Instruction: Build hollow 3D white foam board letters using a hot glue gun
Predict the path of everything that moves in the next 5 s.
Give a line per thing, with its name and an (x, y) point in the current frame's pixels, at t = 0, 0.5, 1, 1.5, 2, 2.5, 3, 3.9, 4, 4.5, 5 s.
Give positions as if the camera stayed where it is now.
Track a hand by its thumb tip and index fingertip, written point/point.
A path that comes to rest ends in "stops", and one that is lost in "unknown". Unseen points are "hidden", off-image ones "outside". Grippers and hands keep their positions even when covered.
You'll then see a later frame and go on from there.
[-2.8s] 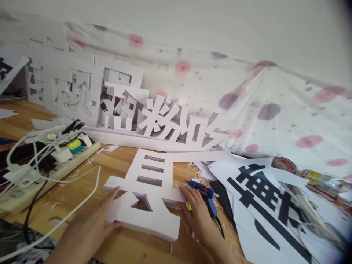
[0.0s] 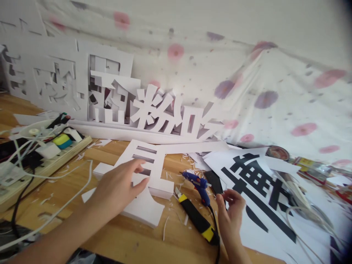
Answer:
flat white foam letter face panel: (137, 175) (129, 176) (122, 181) (121, 165) (97, 176) (95, 187) (89, 184) (89, 185) (88, 185) (88, 186) (92, 185)
hollow white foam letter body: (139, 192) (139, 192) (124, 206) (125, 195) stops
blue hot glue gun: (199, 183) (199, 183) (199, 183) (206, 185) (163, 207) (157, 192) (155, 189) (149, 164) (145, 159) (140, 158) (143, 157)
left hand: (143, 177)/(141, 164) (162, 174)/(152, 148) (131, 196)/(141, 165) (126, 179)/(123, 152) (97, 193)/(90, 158) (96, 196)/(93, 166) (92, 195)/(89, 165) (92, 195)/(90, 169) (93, 195)/(90, 169) (93, 196)/(89, 168) (94, 195)/(92, 169)
right hand: (218, 193)/(227, 191) (200, 191)/(206, 184) (195, 193)/(198, 186) (197, 188)/(199, 198) (160, 215)/(158, 211) (155, 199)/(157, 204) (154, 195)/(155, 197) (146, 171)/(152, 177) (142, 165)/(149, 171) (137, 163)/(146, 167) (141, 162)/(149, 166)

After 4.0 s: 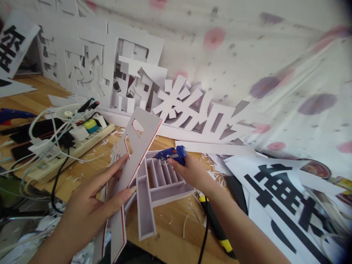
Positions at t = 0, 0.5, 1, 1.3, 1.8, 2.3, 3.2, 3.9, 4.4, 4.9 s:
flat white foam letter face panel: (124, 174) (124, 175) (126, 173) (129, 172) (134, 171) (138, 168) (140, 168) (141, 170) (141, 172) (140, 175)
blue hot glue gun: (173, 154) (166, 151) (169, 151) (172, 152) (176, 152) (180, 151) (190, 151) (195, 153) (199, 158) (202, 164)
left hand: (131, 186)/(124, 157) (130, 186)/(122, 156) (130, 185)/(124, 157) (133, 183)/(127, 155) (140, 179)/(134, 153) (144, 176)/(137, 151) (146, 177)/(138, 152) (147, 178)/(140, 153) (146, 181)/(139, 155) (146, 183)/(139, 156)
right hand: (169, 160)/(174, 167) (163, 156)/(170, 161) (166, 156)/(172, 161) (169, 156)/(175, 162) (173, 156)/(178, 160) (177, 155)/(183, 159) (186, 155)/(191, 161) (191, 157)/(193, 160) (195, 162)/(195, 164) (198, 169)/(203, 176)

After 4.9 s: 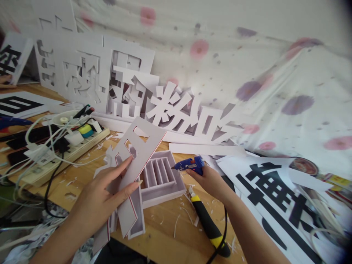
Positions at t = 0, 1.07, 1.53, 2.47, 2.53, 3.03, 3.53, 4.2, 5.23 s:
flat white foam letter face panel: (129, 175) (130, 175) (128, 175) (124, 175) (124, 175) (123, 174) (123, 175) (122, 175) (121, 171)
blue hot glue gun: (190, 164) (198, 180) (193, 180) (175, 182) (173, 182) (162, 180) (172, 178) (169, 176) (167, 167)
left hand: (134, 182)/(129, 158) (134, 184)/(131, 159) (133, 184)/(129, 158) (130, 184)/(126, 158) (130, 183)/(126, 158) (129, 184)/(126, 158) (130, 185)/(126, 159) (128, 183)/(125, 158) (126, 179)/(124, 155)
right hand: (187, 169)/(193, 176) (195, 184)/(200, 190) (189, 185)/(196, 191) (171, 189)/(178, 194) (169, 189)/(177, 194) (158, 188)/(166, 191) (170, 186)/(175, 189) (167, 183)/(173, 186) (163, 173)/(169, 176)

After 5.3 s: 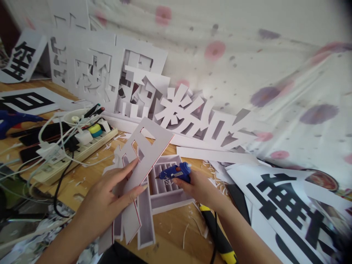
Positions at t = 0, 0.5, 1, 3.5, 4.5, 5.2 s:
blue hot glue gun: (177, 172) (175, 166) (176, 161) hidden (189, 172) (187, 160)
right hand: (174, 179)/(178, 181) (172, 173)/(176, 176) (172, 166)/(177, 171) unknown

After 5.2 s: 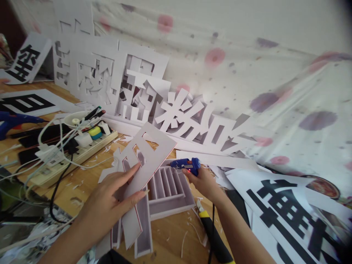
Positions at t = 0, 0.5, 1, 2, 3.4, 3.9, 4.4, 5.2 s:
flat white foam letter face panel: (135, 182) (135, 182) (135, 182) (136, 184) (137, 186) (140, 186) (143, 187) (147, 185)
blue hot glue gun: (187, 165) (191, 168) (193, 171) hidden hidden (200, 213) (210, 213) (225, 212)
left hand: (139, 191)/(138, 165) (140, 192)/(138, 165) (140, 192)/(138, 165) (142, 195)/(138, 166) (145, 199)/(142, 170) (148, 200)/(144, 171) (151, 200)/(149, 172) (154, 198)/(152, 171)
right hand: (183, 170)/(186, 174) (187, 172)/(190, 179) (188, 175)/(192, 183) unknown

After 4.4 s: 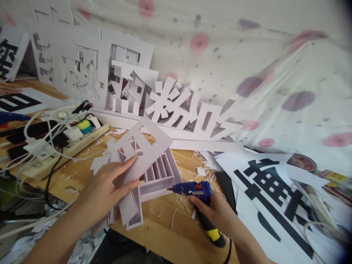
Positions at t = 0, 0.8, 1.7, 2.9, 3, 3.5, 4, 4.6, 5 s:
flat white foam letter face panel: (130, 169) (134, 168) (131, 165) (127, 159) (127, 159) (126, 158) (125, 156) (124, 155) (122, 154)
blue hot glue gun: (195, 189) (209, 187) (209, 182) (199, 165) (198, 164) (196, 159) (193, 155) (189, 150) (186, 146)
left hand: (137, 179)/(135, 156) (141, 178)/(139, 156) (137, 175)/(135, 152) (133, 168)/(131, 149) (132, 168)/(131, 149) (132, 166)/(129, 147) (131, 165)/(129, 146) (129, 162)/(127, 145) (129, 161)/(126, 145)
right hand: (192, 195)/(193, 198) (204, 191)/(206, 198) (203, 186)/(207, 193) (194, 168)/(198, 175) (194, 168)/(197, 174) (191, 163)/(196, 170) (188, 158)/(192, 164) (184, 152)/(187, 156) (182, 148)/(186, 154)

